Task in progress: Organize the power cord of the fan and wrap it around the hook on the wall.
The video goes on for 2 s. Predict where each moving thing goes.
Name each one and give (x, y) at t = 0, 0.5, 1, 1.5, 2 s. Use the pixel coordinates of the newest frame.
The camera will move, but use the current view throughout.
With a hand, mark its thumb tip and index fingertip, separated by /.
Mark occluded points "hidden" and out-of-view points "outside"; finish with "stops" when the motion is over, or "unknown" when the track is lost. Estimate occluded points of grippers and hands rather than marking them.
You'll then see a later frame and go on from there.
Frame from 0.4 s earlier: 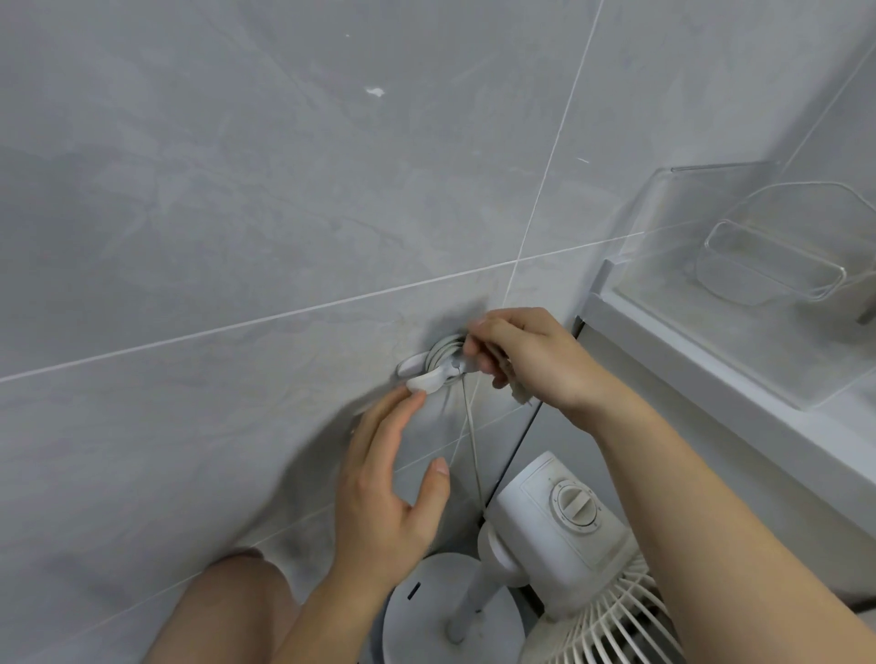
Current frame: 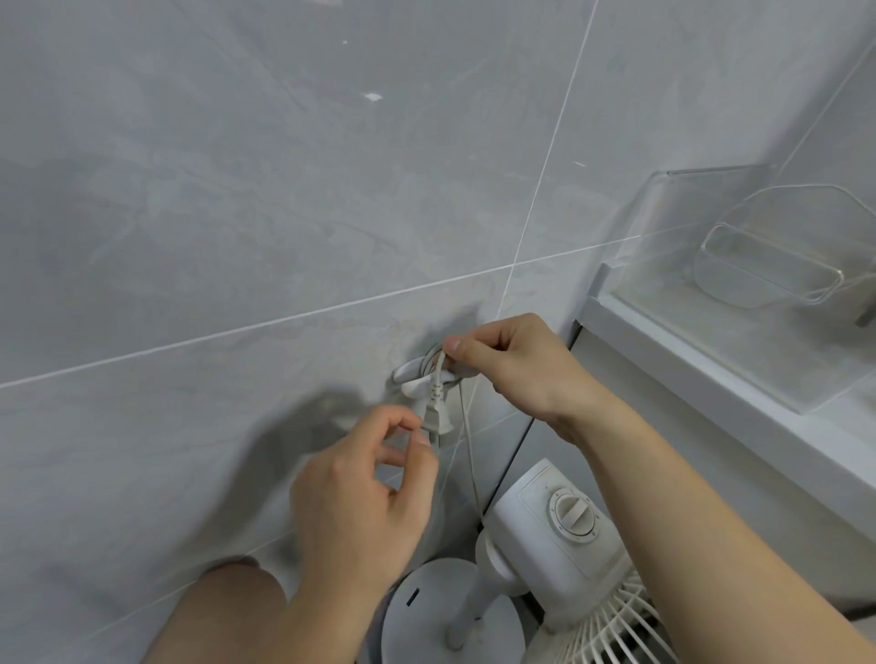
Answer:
white fan power cord with plug: (441, 370) (426, 367) (411, 375) (429, 373) (435, 368)
left hand: (421, 435)/(420, 425) (408, 404)/(420, 388) (389, 408)/(375, 405) (425, 416)/(426, 432) (447, 452)/(437, 458)
right hand: (451, 338)/(447, 370) (446, 344)/(435, 365) (444, 354)/(439, 381) (443, 366)/(440, 393) (470, 327)/(470, 368)

